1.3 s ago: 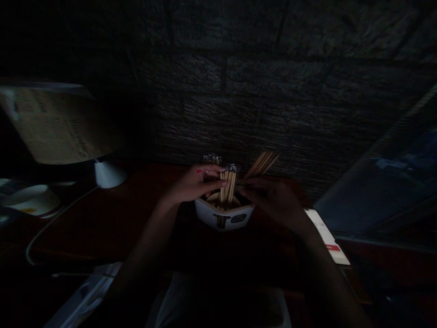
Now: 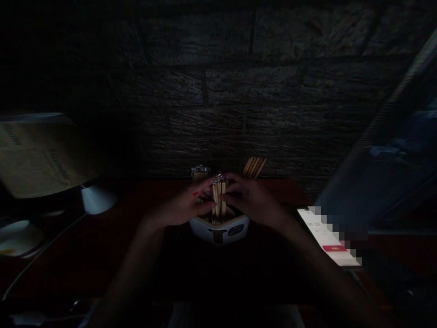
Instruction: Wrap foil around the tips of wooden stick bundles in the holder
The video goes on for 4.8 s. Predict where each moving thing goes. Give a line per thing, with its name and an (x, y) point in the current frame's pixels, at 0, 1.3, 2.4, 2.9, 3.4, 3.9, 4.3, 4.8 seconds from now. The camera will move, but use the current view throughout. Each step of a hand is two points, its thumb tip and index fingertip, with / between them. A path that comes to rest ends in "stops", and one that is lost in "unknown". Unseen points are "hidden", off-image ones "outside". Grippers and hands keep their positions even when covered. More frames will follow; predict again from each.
bundle of wooden sticks with shiny wrapped tips: (219, 198) (219, 197) (217, 193) (217, 193) (217, 193) (221, 158) (221, 162) (223, 164)
white stick holder: (219, 225) (219, 225) (217, 212) (220, 221) (224, 192) stops
left hand: (218, 204)/(226, 178) (220, 199)/(223, 191) (205, 208)/(206, 206) unknown
right hand: (221, 198)/(215, 179) (224, 205)/(219, 192) (235, 217)/(222, 195) (250, 216)/(236, 210) (249, 192)/(241, 192) (231, 169)/(225, 163) (225, 172)/(223, 172) (228, 171)/(223, 172)

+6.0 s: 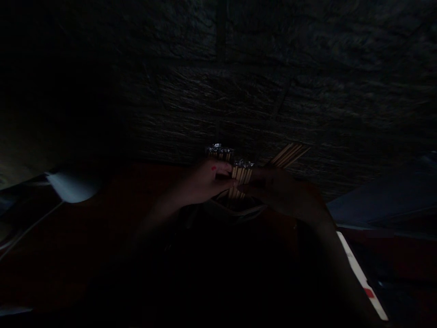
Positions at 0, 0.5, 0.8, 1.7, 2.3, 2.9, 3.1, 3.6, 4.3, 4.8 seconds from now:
left hand: (239, 183)/(243, 183) (241, 182)/(243, 185) (240, 184)/(246, 180) (242, 181)/(244, 169) (241, 180)/(248, 171) (245, 182)/(247, 168) (244, 181)/(245, 170) (241, 180)/(245, 175) stops

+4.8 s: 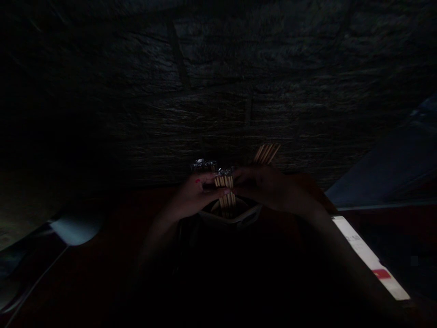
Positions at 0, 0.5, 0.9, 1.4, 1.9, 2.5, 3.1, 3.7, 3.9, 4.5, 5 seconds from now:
left hand: (232, 190)/(233, 182) (233, 188)/(234, 185) (233, 189)/(234, 185) (233, 191)/(234, 183) (233, 190)/(235, 176) (232, 191)/(234, 177) (212, 188)/(214, 176) (219, 187)/(218, 173) (223, 189)/(223, 175) (220, 184)/(224, 183) (225, 191)/(229, 188)
right hand: (231, 191)/(228, 189) (233, 186)/(228, 187) (233, 187)/(228, 188) (231, 189)/(229, 187) (231, 187)/(228, 188) (230, 188)/(228, 187) (233, 187)/(227, 180) (228, 189)/(222, 178) (227, 188)/(222, 177) (230, 186)/(223, 182) (231, 190)/(223, 184)

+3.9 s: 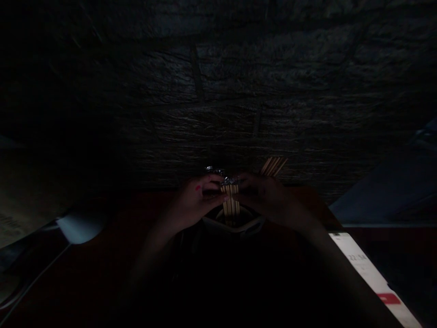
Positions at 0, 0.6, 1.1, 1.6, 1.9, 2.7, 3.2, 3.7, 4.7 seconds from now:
left hand: (230, 197)/(230, 183) (227, 192)/(231, 191) (231, 199)/(235, 196) (232, 199)/(234, 192) (234, 199)/(235, 189) (235, 200)/(238, 187) (235, 199)/(238, 188) (238, 202)/(244, 193) (239, 201)/(243, 194)
right hand: (233, 196)/(229, 185) (237, 194)/(229, 189) (238, 198)/(230, 192) (236, 198)/(230, 187) (238, 198)/(229, 189) (238, 198)/(230, 189) (239, 197)/(231, 189) (240, 197)/(230, 192) (240, 200)/(235, 198)

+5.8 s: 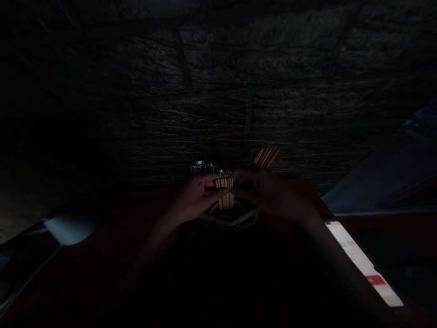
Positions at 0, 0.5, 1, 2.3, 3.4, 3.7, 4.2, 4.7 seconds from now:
left hand: (231, 190)/(235, 180) (223, 190)/(223, 183) (222, 188)/(225, 188) (228, 194)/(231, 193) (230, 197)/(234, 194) (230, 195)/(233, 191) (226, 191)/(227, 188) (222, 187)/(224, 183)
right hand: (230, 191)/(226, 191) (231, 191)/(226, 183) (228, 189)/(221, 178) (230, 191)/(224, 188) (230, 193)/(225, 192) (230, 195)/(229, 195) (237, 194)/(229, 193) (234, 191)/(228, 181)

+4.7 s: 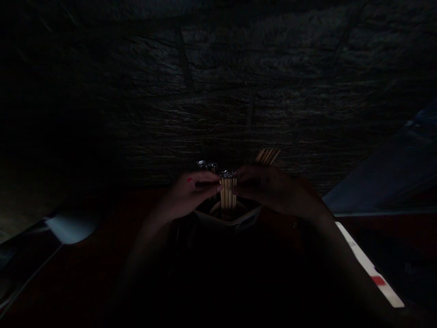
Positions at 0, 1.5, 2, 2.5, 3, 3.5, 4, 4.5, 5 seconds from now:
left hand: (223, 187)/(225, 183) (230, 191)/(230, 185) (229, 190)/(228, 185) (195, 172)/(194, 167) (200, 174)/(197, 159) (203, 180)/(205, 168) (200, 178)/(202, 170) (203, 178)/(205, 171) (197, 177)/(201, 171)
right hand: (235, 191)/(229, 181) (228, 191)/(227, 187) (233, 192)/(228, 181) (254, 176)/(250, 167) (259, 169)/(258, 148) (266, 157)/(270, 142) (201, 156)/(193, 156) (204, 164)/(198, 162) (205, 164)/(199, 153)

